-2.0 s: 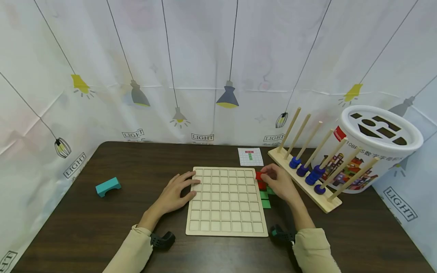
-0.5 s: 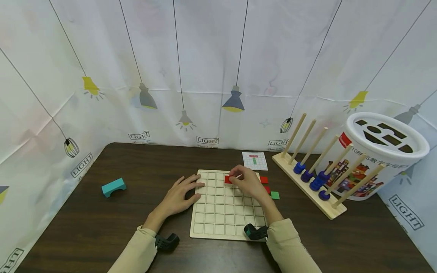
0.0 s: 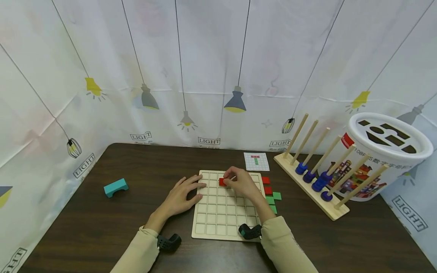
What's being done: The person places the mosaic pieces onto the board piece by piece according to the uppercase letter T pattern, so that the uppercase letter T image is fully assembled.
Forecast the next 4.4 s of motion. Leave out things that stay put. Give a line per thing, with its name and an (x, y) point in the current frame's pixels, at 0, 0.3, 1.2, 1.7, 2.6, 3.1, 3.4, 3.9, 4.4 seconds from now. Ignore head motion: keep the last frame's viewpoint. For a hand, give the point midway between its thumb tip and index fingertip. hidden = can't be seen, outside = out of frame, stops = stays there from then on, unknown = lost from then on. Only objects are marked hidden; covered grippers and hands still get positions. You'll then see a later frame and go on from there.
red square mosaic tile: (268, 190) (268, 190) (268, 190) (268, 190) (267, 190) (267, 190) (267, 188) (264, 180) (255, 180)
right hand: (231, 178) (230, 180) (239, 176) (260, 180) (275, 186) (275, 187) (276, 184) (272, 177) (264, 176)

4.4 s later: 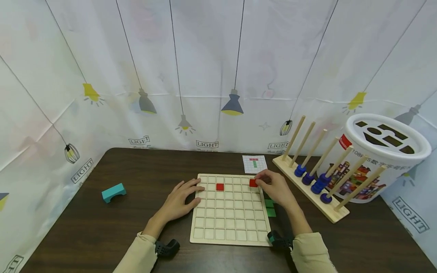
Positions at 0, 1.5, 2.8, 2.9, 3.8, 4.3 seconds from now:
red square mosaic tile: (253, 183) (228, 187) stops
right hand: (262, 178) (238, 183) (264, 177) (266, 177) (272, 181) (272, 180)

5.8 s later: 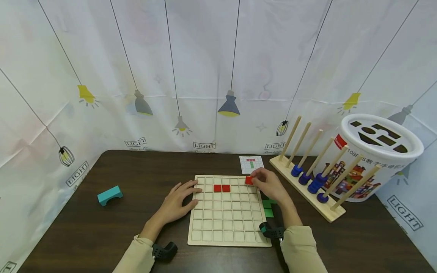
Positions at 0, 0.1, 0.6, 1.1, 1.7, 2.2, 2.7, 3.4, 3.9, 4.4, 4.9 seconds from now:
red square mosaic tile: (249, 180) (248, 181) (244, 183) (239, 186) (235, 188) stops
right hand: (258, 178) (257, 178) (252, 179) (248, 181) (245, 184) (243, 184) (250, 180) (275, 193) (280, 197) (281, 197) (280, 193)

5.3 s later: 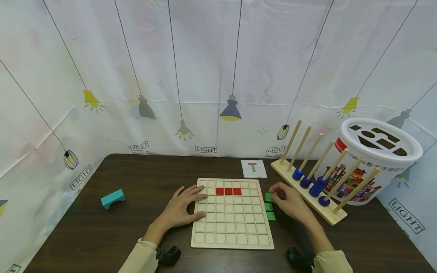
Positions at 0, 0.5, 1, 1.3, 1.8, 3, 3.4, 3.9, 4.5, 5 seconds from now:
green square mosaic tile: (269, 197) (256, 195) (243, 196) (239, 196) (233, 198) (228, 200) stops
right hand: (276, 192) (264, 190) (251, 191) (247, 191) (241, 193) (237, 196) (238, 194) (253, 194) (270, 201) (276, 212)

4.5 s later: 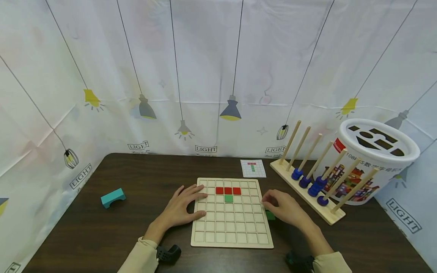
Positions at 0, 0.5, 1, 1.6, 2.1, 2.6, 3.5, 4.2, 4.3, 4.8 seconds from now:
green square mosaic tile: (270, 216) (270, 216) (270, 216) (271, 216) (272, 212) (263, 207) (239, 204) (231, 208) stops
right hand: (269, 201) (276, 211) (276, 213) (278, 214) (276, 209) (268, 205) (246, 204) (238, 206) stops

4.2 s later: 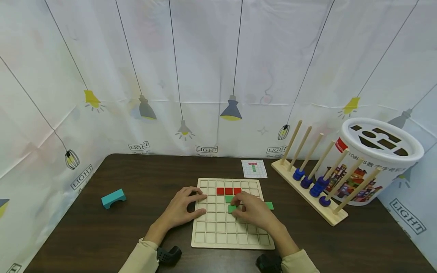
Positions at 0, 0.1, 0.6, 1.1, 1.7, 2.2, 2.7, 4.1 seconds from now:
right hand: (239, 207) (239, 206) (238, 207) (238, 207) (238, 205) (238, 205) (254, 196) (274, 199)

